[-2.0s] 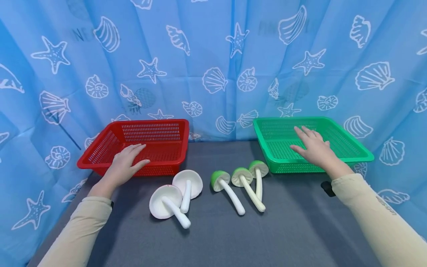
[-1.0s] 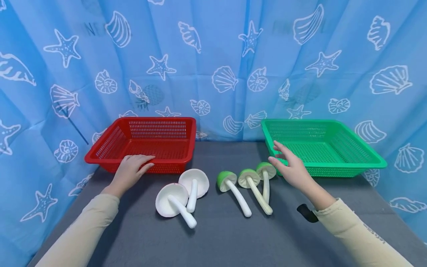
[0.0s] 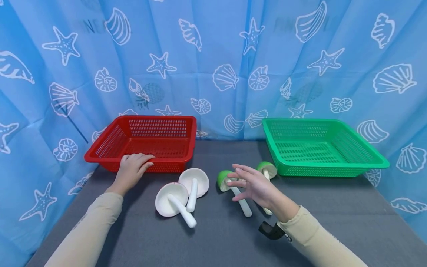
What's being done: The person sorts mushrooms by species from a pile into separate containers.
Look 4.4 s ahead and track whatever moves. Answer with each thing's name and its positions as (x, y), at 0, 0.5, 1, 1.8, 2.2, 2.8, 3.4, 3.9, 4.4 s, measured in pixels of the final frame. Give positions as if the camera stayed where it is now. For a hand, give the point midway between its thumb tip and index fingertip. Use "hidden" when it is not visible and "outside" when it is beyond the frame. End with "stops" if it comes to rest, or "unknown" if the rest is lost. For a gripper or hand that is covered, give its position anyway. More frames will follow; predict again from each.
red-capped toy mushroom with white stem: (193, 187) (193, 187) (193, 187) (193, 187) (193, 187) (200, 175) (204, 161) (201, 149) (195, 142)
right hand: (238, 168) (220, 177) (212, 183) (197, 189) (195, 188) (204, 176) (210, 161) (206, 149) (200, 143)

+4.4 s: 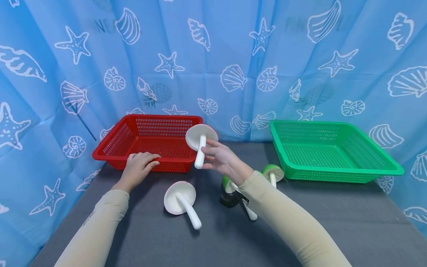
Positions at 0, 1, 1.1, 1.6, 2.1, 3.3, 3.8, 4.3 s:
red-capped toy mushroom with white stem: (202, 142) (192, 132) (190, 132) (188, 134) (179, 145) (169, 133) stops
right hand: (207, 143) (196, 133) (195, 133) (193, 134) (193, 133) (211, 152) (210, 170) (204, 188)

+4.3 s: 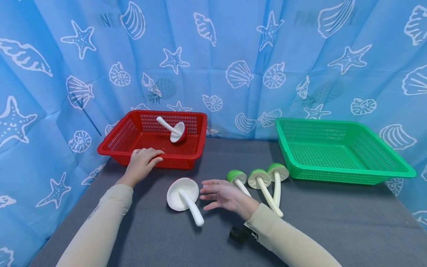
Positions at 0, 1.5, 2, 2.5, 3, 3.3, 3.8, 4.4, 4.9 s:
red-capped toy mushroom with white stem: (185, 198) (184, 196) (188, 182) (192, 158) (191, 147) (189, 143) (187, 135) (178, 141) (178, 147)
right hand: (207, 186) (193, 202) (197, 188) (202, 164) (200, 152) (198, 147) (194, 139) (193, 134) (212, 138)

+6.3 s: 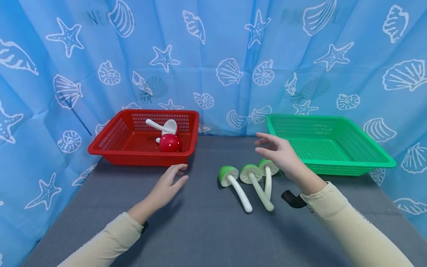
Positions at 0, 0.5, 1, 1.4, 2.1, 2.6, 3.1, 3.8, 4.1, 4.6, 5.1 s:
green-capped toy mushroom with white stem: (235, 184) (235, 184) (235, 184) (235, 184) (235, 184) (241, 181) (241, 181) (248, 161) (255, 155) (267, 146) (278, 139)
left hand: (192, 172) (209, 177) (220, 182) (229, 184) (237, 185) (238, 185) (236, 183) (242, 164) (249, 157) (261, 148) (273, 141)
right hand: (260, 141) (275, 143) (284, 147) (293, 149) (310, 158) (317, 162) stops

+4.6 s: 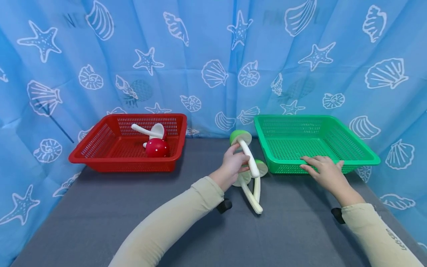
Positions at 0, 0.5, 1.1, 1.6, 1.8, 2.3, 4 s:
green-capped toy mushroom with white stem: (246, 150) (258, 142) (271, 134) (279, 133) (278, 139) (277, 144) (277, 144)
left hand: (248, 149) (260, 142) (273, 135) (279, 135) (279, 136) (266, 143) (243, 187)

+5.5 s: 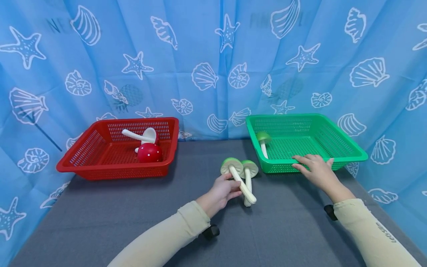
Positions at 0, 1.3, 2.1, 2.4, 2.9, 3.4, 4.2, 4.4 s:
green-capped toy mushroom with cream stem: (237, 178) (256, 144) (265, 134) (269, 133) (276, 142) (270, 146) stops
left hand: (241, 179) (258, 144) (269, 134) (273, 133) (272, 137) (255, 149) (242, 177) (242, 179)

